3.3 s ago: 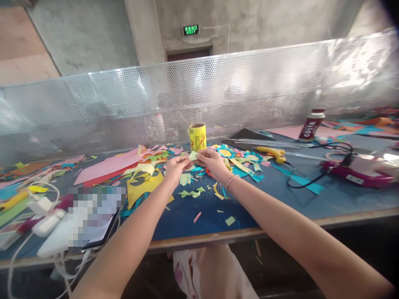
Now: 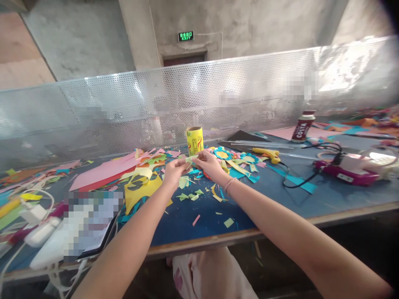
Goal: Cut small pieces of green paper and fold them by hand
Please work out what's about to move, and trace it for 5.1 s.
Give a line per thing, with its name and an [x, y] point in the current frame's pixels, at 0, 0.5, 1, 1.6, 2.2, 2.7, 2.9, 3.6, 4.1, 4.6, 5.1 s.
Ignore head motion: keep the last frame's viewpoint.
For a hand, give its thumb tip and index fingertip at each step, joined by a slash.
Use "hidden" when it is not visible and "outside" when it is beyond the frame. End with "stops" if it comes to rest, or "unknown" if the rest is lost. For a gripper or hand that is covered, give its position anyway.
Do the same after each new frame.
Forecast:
small light green paper piece: [191, 159] [190, 161] [190, 161] [191, 161] [191, 162] [187, 164] [187, 163] [177, 159] [171, 156] stops
red-handled scissors: [206, 174] hidden hidden hidden hidden hidden hidden [207, 170] [203, 166] [196, 169] [196, 170]
left hand: [192, 162]/[189, 161] [191, 163]/[188, 162] [190, 163]/[188, 163] [188, 164]/[190, 163] [189, 161]/[188, 162] [185, 157]/[185, 162] [182, 154]/[187, 159] [179, 157]/[177, 159] [172, 156]/[170, 155] [168, 153]/[168, 155] [172, 154]/[170, 157]
right hand: [191, 159]/[195, 158] [192, 158]/[196, 160] [192, 159]/[196, 159] [194, 159]/[197, 159] [192, 163]/[193, 160] [189, 166]/[192, 166] [190, 161]/[195, 165] [208, 173]/[212, 170] [195, 167]/[202, 167] [187, 171]/[197, 172] [186, 171]/[193, 172]

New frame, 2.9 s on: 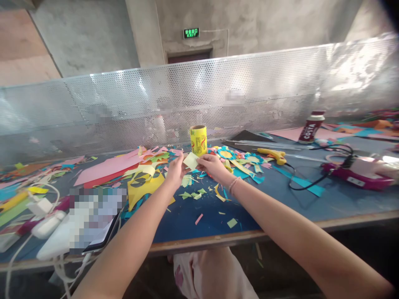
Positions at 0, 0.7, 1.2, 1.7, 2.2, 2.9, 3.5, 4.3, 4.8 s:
small light green paper piece: [191, 161] [181, 157] [174, 154] [172, 153] [174, 153] [174, 153] [175, 154] [177, 155] [180, 155]
red-handled scissors: hidden [210, 170] [206, 165] [199, 168] stops
left hand: [185, 152]/[191, 157] [182, 155]/[181, 157] [176, 154]/[174, 153] [172, 151]/[172, 153] [175, 152]/[174, 155] [176, 152]/[175, 153] [177, 152]/[175, 152] [180, 153]/[177, 155] [184, 153]/[180, 157]
right hand: [194, 159]/[199, 164] [211, 172]/[215, 170] [198, 166]/[205, 166] [191, 170]/[200, 171] [189, 170]/[196, 171] [189, 167]/[196, 171] [187, 169]/[192, 172] unknown

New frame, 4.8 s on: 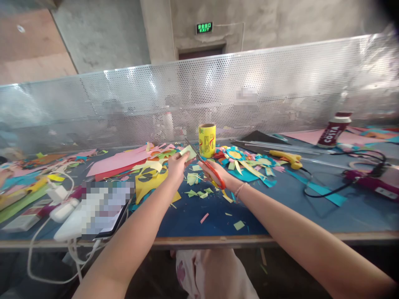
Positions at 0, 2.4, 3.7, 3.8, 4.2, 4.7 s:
small light green paper piece: [188, 153] [192, 155] [201, 163] [202, 163] [203, 161] [205, 159]
red-handled scissors: [207, 169] hidden [217, 174] stops
left hand: [193, 151]/[188, 154] [194, 154]/[192, 155] [201, 163]/[200, 159] [200, 163]/[199, 160] [200, 163]/[201, 158] [203, 158]/[201, 161]

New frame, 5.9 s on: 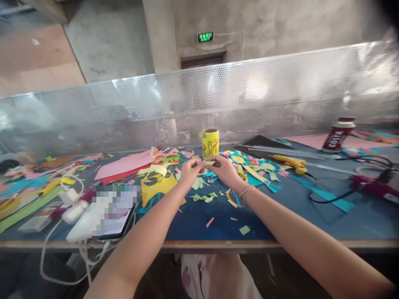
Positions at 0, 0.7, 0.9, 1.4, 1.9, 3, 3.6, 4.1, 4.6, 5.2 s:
left hand: [206, 161]/[205, 165] [209, 164]/[206, 169] [210, 165]/[206, 169] [210, 166]/[208, 169] [210, 166]/[208, 172] [205, 163]/[205, 170] [205, 164]/[207, 165] [208, 167]/[206, 166] [205, 167]/[204, 170] [203, 166]/[203, 169]
right hand: [205, 165]/[206, 162] [207, 164]/[206, 166] [207, 166]/[206, 168] [209, 166]/[210, 170] [210, 165]/[211, 169] [212, 161]/[213, 167] [209, 166]/[210, 169] [207, 168]/[207, 169] [208, 168]/[208, 172] [208, 170]/[209, 173]

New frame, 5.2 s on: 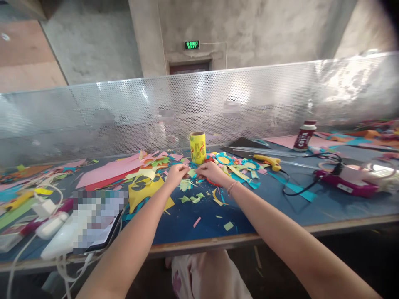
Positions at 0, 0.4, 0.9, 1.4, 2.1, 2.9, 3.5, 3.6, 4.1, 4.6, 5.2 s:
small light green paper piece: [192, 172] [190, 170] [192, 168] [193, 167] [192, 167] [193, 165] [193, 160] [192, 161] [192, 163] stops
left hand: [190, 168]/[190, 171] [189, 165]/[189, 168] [194, 171]/[192, 165] [190, 169]/[191, 165] [190, 166]/[187, 166] [187, 165]/[189, 163] [191, 162]/[187, 156] [192, 163]/[189, 158] stops
right hand: [195, 171]/[195, 175] [193, 172]/[188, 170] [197, 168]/[197, 170] [196, 166]/[198, 164] [195, 167]/[197, 165] [201, 163]/[197, 162] [200, 163]/[195, 162] [199, 163]/[194, 162] [198, 164]/[193, 164] stops

